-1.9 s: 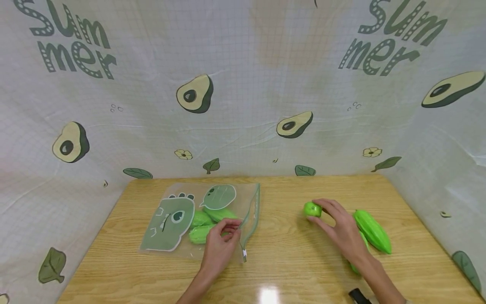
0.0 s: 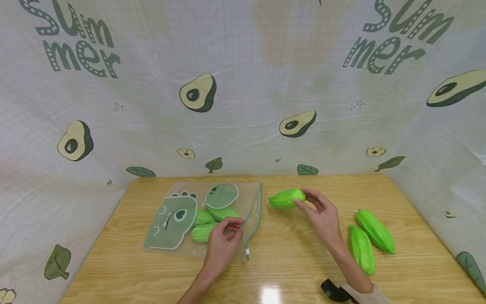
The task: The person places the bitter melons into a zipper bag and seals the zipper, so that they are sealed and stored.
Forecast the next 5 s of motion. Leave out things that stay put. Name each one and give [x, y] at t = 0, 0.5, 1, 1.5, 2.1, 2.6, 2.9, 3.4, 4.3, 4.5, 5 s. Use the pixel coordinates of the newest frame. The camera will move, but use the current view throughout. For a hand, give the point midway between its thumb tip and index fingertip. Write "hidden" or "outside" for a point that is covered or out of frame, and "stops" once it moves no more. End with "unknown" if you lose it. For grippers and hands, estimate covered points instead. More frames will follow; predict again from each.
green bitter melon: [287, 199] [278, 198] [272, 200] [265, 201] [259, 203] [254, 204] [251, 205] [248, 206] [242, 208] [240, 208] [236, 208]
right hand: [303, 199] [295, 197] [286, 198] [280, 199] [274, 199] [268, 200] [266, 200] [262, 202] [256, 207] stops

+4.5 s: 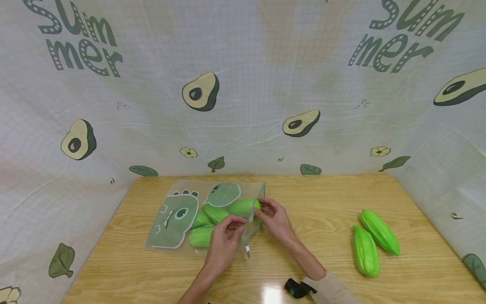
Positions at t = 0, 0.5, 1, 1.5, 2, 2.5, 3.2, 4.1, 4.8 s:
green bitter melon: [242, 208] [238, 208] [234, 208] [232, 208] [229, 207] stops
right hand: [257, 207] [255, 208] [250, 208] [248, 210] [246, 209] [243, 209] [244, 211] [247, 215] [254, 215]

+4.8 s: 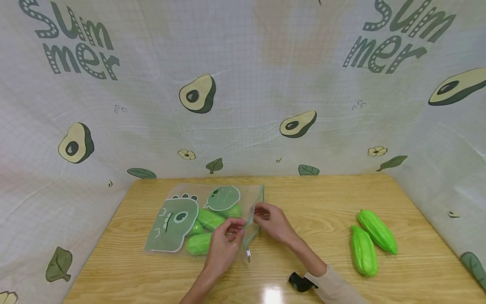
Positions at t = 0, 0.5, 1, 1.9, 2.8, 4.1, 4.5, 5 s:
right hand: [253, 216] [258, 215] [264, 218] [279, 222] [297, 224] [332, 236] [342, 245] [349, 252]

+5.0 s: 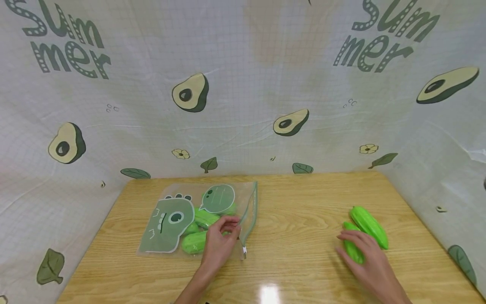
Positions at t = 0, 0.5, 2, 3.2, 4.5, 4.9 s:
green bitter melon: [354, 245] [354, 245] [356, 247] [344, 238] [326, 226] [320, 222]
right hand: [341, 248] [344, 255] [357, 262] [353, 248] [340, 234] [333, 230]

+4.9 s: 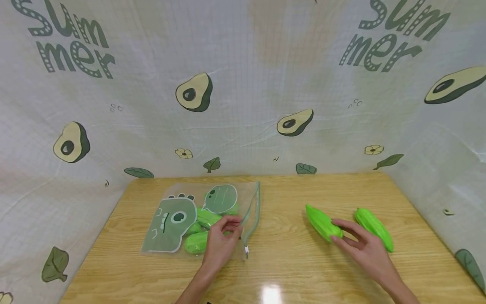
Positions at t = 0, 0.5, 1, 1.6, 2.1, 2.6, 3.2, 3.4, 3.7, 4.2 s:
green bitter melon: [324, 225] [313, 219] [302, 217] [292, 214] [283, 213] [275, 212] [265, 214] [263, 213] [258, 213] [253, 213]
right hand: [337, 232] [326, 227] [316, 224] [306, 222] [297, 220] [287, 219] [277, 220] [273, 220] [269, 219] [263, 219]

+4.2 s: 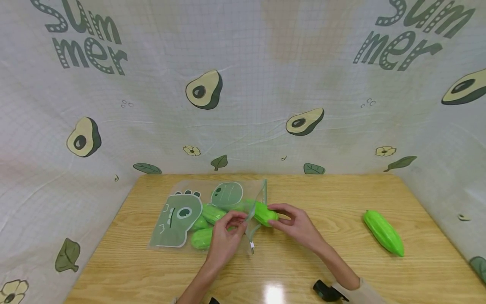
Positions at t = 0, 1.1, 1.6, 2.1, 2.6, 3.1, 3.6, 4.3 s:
green bitter melon: [260, 212] [251, 211] [247, 209] [245, 208] [242, 207] [238, 205] [236, 205] [233, 204]
right hand: [271, 218] [260, 218] [257, 216] [257, 214] [255, 212] [251, 210] [250, 209] [248, 207]

